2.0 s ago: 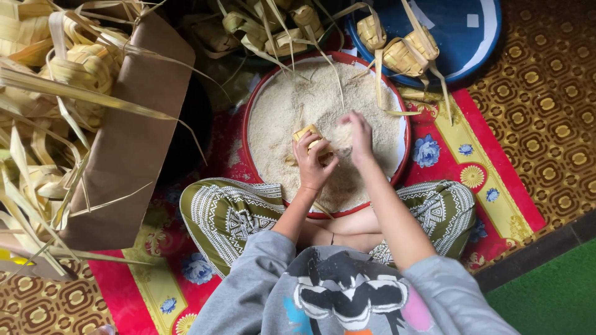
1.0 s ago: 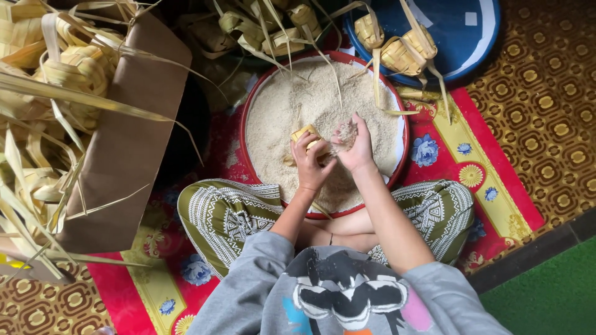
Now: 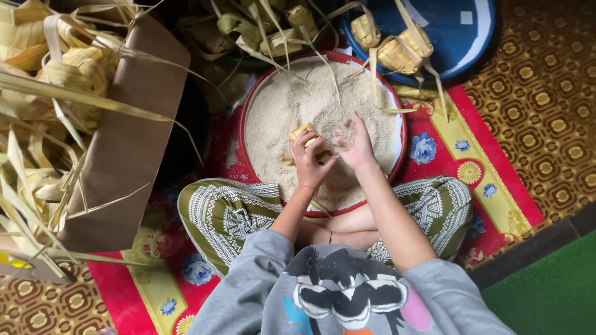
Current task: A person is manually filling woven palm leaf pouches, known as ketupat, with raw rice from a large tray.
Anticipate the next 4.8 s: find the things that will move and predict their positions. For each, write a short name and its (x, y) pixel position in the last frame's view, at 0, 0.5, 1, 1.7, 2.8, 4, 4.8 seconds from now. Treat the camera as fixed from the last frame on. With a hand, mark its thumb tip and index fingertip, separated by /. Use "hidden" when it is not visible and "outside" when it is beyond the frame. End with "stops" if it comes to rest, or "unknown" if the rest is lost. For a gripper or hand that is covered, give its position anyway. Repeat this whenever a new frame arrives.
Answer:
left hand: (334, 154)/(323, 140) (336, 155)/(324, 139) (337, 145)/(324, 126) (336, 148)/(323, 130) (326, 143)/(317, 131) (333, 147)/(325, 134) (340, 148)/(326, 129)
right hand: (354, 112)/(346, 124) (355, 122)/(350, 126) (333, 194)/(332, 198) (339, 165)/(337, 161) (340, 134)/(345, 127) (342, 122)/(341, 127) (363, 106)/(358, 125)

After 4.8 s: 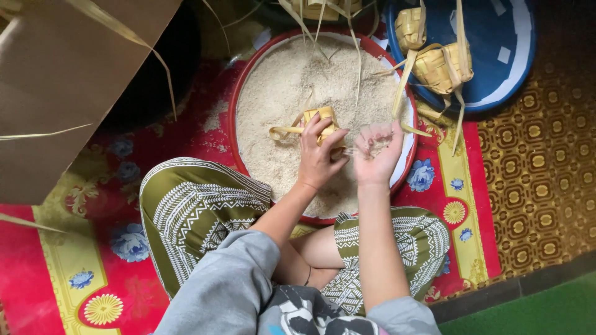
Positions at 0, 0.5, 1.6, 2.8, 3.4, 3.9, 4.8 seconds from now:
right hand: (399, 120)/(386, 139) (343, 159)/(345, 152) (344, 159)/(347, 159) (350, 123)/(344, 128) (383, 107)/(374, 118) (359, 128)/(357, 129) (344, 148)/(346, 156)

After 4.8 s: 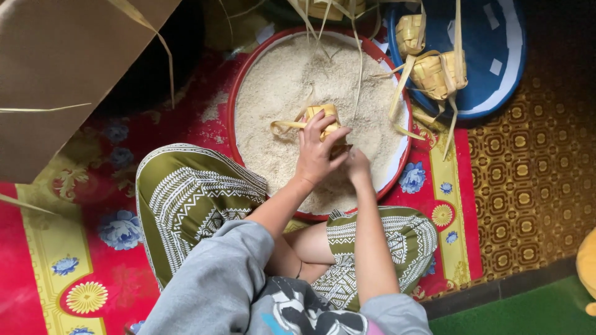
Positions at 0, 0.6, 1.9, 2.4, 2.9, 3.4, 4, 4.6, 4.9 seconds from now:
right hand: (342, 148)/(343, 156) (392, 105)/(381, 123) (345, 132)/(357, 132) (341, 147)/(349, 139) (396, 128)/(385, 143) (353, 147)/(356, 143) (391, 130)/(379, 140) (337, 139)/(341, 133) (366, 131)/(355, 142)

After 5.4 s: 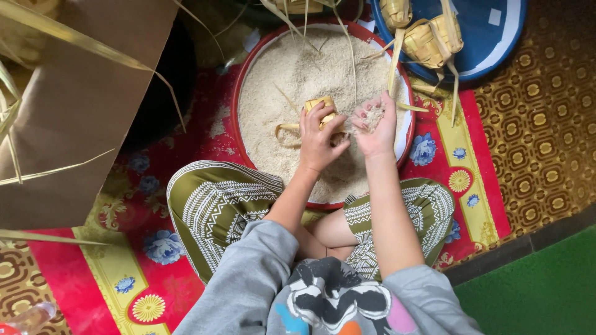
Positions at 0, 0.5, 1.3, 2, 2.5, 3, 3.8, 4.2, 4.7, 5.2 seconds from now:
right hand: (386, 91)/(376, 107) (352, 148)/(356, 146) (383, 93)/(375, 107) (359, 111)/(348, 113) (384, 93)/(379, 100) (337, 127)/(349, 118) (384, 90)/(378, 104) (346, 150)/(345, 147) (383, 107)/(373, 117) (358, 112)/(357, 113)

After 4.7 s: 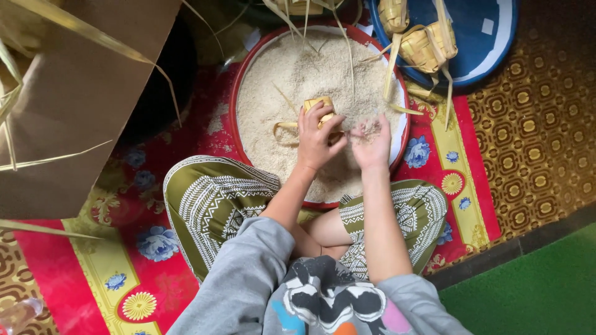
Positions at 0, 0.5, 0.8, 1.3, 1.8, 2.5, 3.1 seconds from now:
right hand: (380, 110)/(370, 121) (355, 115)/(354, 116) (335, 142)/(338, 137) (382, 112)/(375, 121) (376, 102)/(369, 104) (387, 99)/(383, 102) (353, 113)/(344, 111)

